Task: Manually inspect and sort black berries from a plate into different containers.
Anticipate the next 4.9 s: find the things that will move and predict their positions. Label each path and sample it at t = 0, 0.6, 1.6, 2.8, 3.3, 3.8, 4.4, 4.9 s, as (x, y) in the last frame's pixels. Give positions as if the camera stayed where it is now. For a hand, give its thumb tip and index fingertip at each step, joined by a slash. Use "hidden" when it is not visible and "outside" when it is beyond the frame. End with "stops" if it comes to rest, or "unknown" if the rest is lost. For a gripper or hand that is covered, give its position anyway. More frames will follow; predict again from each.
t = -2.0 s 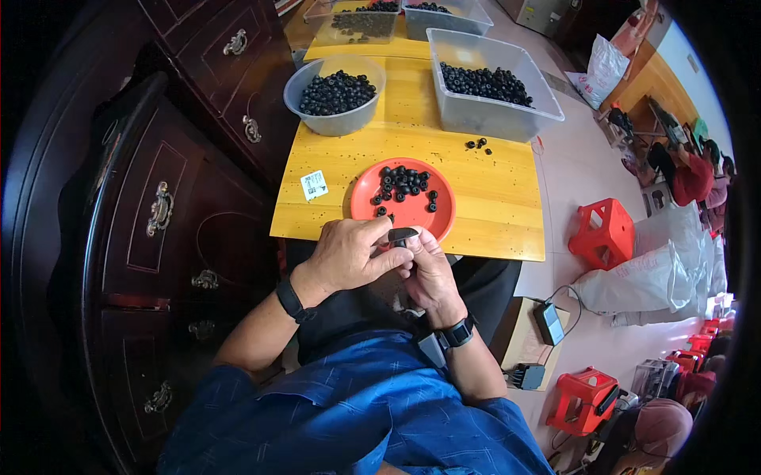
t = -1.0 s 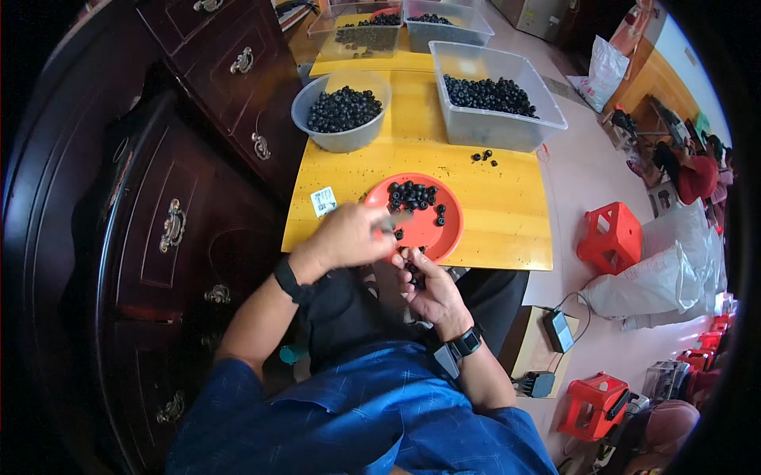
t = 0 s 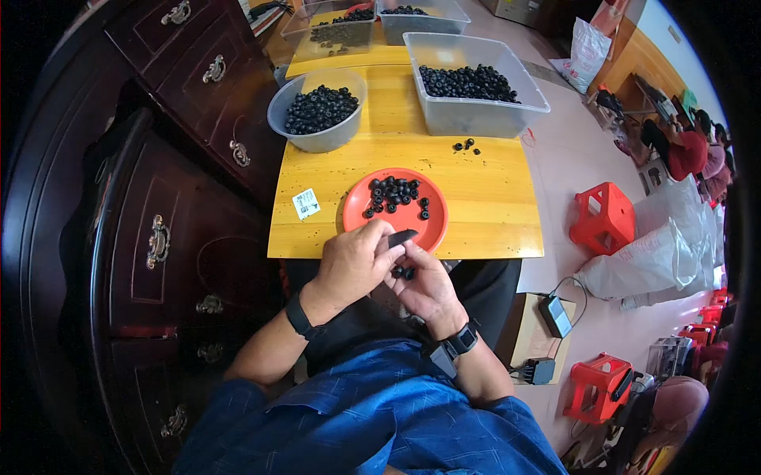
small knife with dark blade: (398, 239) (389, 245) (399, 259) (396, 246) (397, 245) (391, 242) (340, 125) (401, 262)
small handful of black berries: (403, 272) (412, 281) (412, 258) (402, 254) (402, 253) (404, 249) (412, 277) (418, 267)
left hand: (399, 249)/(387, 235) (405, 258)/(391, 251) (404, 258)/(408, 242) (411, 264)/(386, 250) (409, 261)/(385, 251) (403, 257)/(388, 252) (351, 146)/(338, 136) (408, 275)/(409, 257)
right hand: (411, 241)/(399, 238) (411, 244)/(398, 248) (421, 241)/(414, 247) (416, 246)/(410, 250) (414, 246)/(410, 249) (417, 245)/(411, 248) (417, 244)/(403, 245) (417, 234)/(400, 226)

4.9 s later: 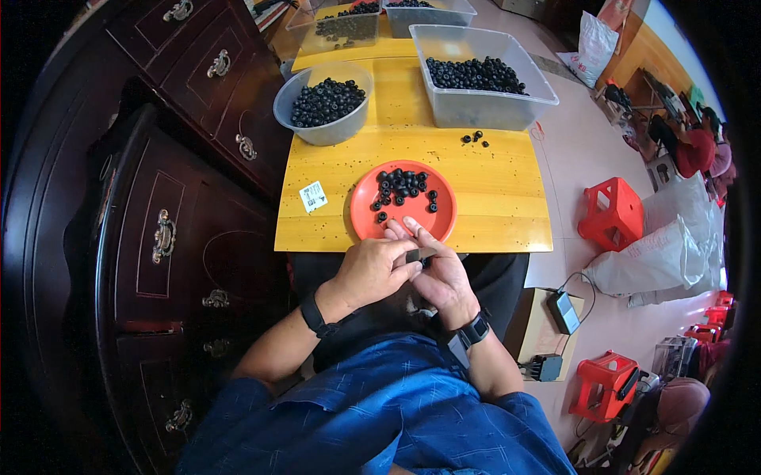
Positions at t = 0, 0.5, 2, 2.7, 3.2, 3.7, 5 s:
small knife with dark blade: (409, 256) (401, 235) (399, 242) (394, 237) (389, 221) (392, 214) (411, 241)
small handful of black berries: (426, 261) (419, 268) (417, 271) (419, 270) (414, 274) (419, 263) hidden
left hand: (416, 269)/(417, 251) (408, 252)/(398, 242) (412, 259)/(387, 249) (409, 252)/(394, 244) (394, 242)/(389, 241) (399, 234)/(398, 216) (415, 255)/(417, 246)
right hand: (426, 227)/(408, 220) (421, 239)/(407, 232) (418, 239)/(409, 244) (420, 238)/(413, 240) (413, 239)/(396, 244) (432, 230)/(410, 232) (431, 246)/(420, 239)

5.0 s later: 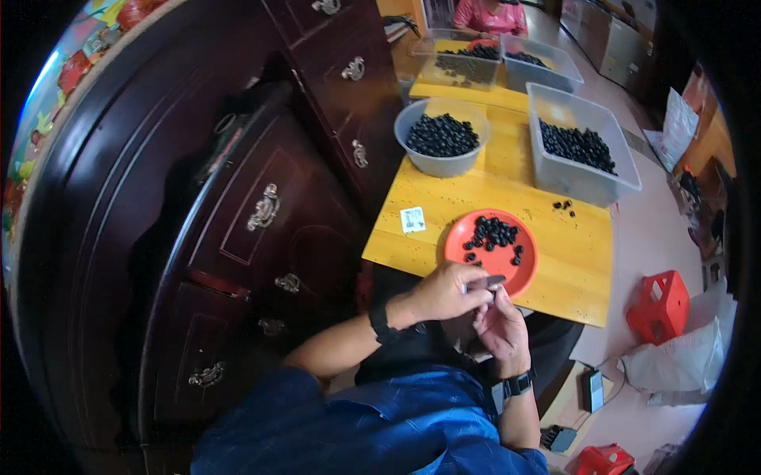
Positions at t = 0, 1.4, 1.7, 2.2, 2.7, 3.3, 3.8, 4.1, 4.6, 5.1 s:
small knife with dark blade: (490, 281) (483, 286) (478, 276) (478, 273) (441, 131) (448, 234) (447, 233) (438, 227) stops
left hand: (490, 294)/(494, 287) (486, 298)/(464, 291) (485, 290)/(476, 280) (485, 286)/(484, 276) (451, 144)/(433, 143) (446, 247)/(441, 235) (446, 246)/(442, 236) (439, 243)/(436, 234) stops
right hand: (503, 291)/(494, 282) (491, 287)/(485, 281) (498, 279)/(489, 277) (493, 282)/(484, 279) (499, 282)/(501, 277) (492, 258)/(508, 235) (475, 261)/(486, 236) (455, 278)/(468, 264) (452, 283)/(467, 275) (450, 276)/(465, 275)

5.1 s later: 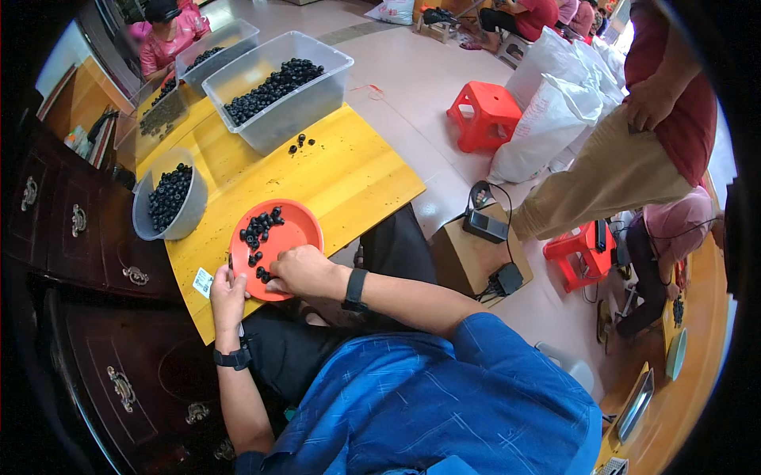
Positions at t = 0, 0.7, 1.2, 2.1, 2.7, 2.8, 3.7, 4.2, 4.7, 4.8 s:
small knife with dark blade: (230, 262) (229, 264) (228, 266) (234, 263) (231, 265) (230, 266) (254, 275) (264, 280) (252, 279) (258, 273)
handful of black berries: hidden hidden (282, 252) (300, 276) (297, 271) (297, 271) (300, 287) (303, 295) (304, 289) (304, 284)
left hand: (241, 273)/(241, 269) (242, 275)/(242, 271) (240, 274)/(239, 273) (245, 272)/(240, 266) (246, 276)/(237, 268) (245, 277)/(235, 268) (267, 285)/(259, 278) (278, 291)/(273, 284) (278, 286)/(277, 274) (275, 285)/(274, 271)
right hand: (272, 289)/(284, 275) (264, 277)/(279, 260) (271, 221)/(266, 246) (286, 245)/(272, 257) (288, 241)/(272, 254) (287, 242)/(271, 255) (285, 258)/(273, 266) (283, 274)/(282, 286) (288, 268)/(284, 280) (291, 260)/(285, 275)

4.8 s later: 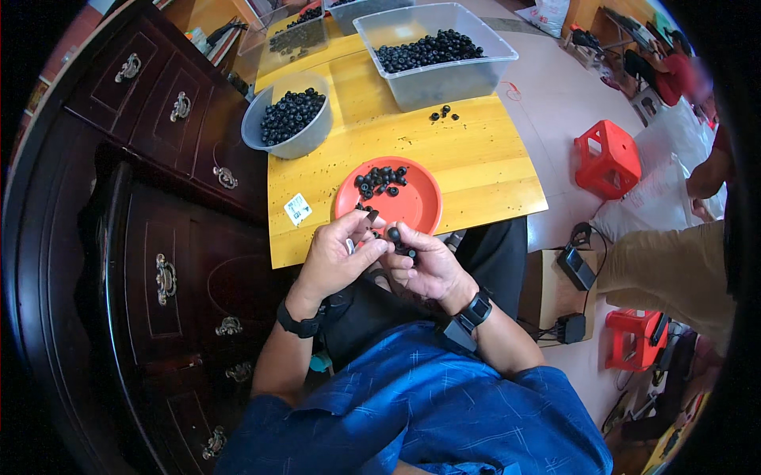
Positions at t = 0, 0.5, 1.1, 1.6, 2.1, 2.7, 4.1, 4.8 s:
small knife with dark blade: (366, 222) (378, 231) (383, 233) (380, 232) (373, 230) (294, 130) (383, 223) (384, 225)
left hand: (380, 241)/(383, 227) (385, 243)/(370, 242) (398, 249)/(375, 242) (395, 247)/(369, 246) (385, 244)/(368, 242) (310, 145)/(296, 135) (386, 231)/(373, 230) (390, 241)/(384, 224)
right hand: (404, 223)/(392, 235) (407, 224)/(397, 230) (401, 228)/(393, 231) (397, 227)/(391, 231) (394, 226)/(389, 226) (402, 219)/(378, 227) (400, 220)/(389, 219) (396, 220)/(388, 227)

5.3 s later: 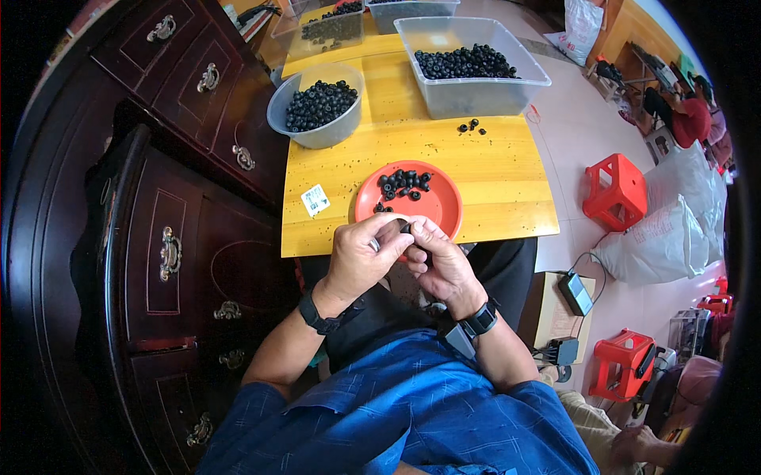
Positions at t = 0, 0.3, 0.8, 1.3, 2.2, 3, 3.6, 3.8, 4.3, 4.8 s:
small knife with dark blade: (388, 235) (391, 243) (396, 224) (400, 228) (400, 226) (411, 240) (402, 236) (386, 223) (385, 220) (383, 228)
left hand: (406, 236)/(407, 220) (404, 236)/(405, 222) (407, 242)/(386, 235) (415, 249)/(388, 239) (401, 238)/(396, 227) (411, 251)/(415, 233) (397, 244)/(395, 235) (389, 235)/(389, 223) (389, 229)/(390, 217) (396, 231)/(395, 222)
right hand: (420, 222)/(410, 226) (419, 222)/(409, 224) (421, 221)/(414, 226) (417, 224)/(410, 232) (413, 222)/(408, 229) (421, 212)/(395, 211) (405, 215)/(389, 209) (404, 217)/(394, 215) (403, 221)/(396, 224) (403, 221)/(395, 225)

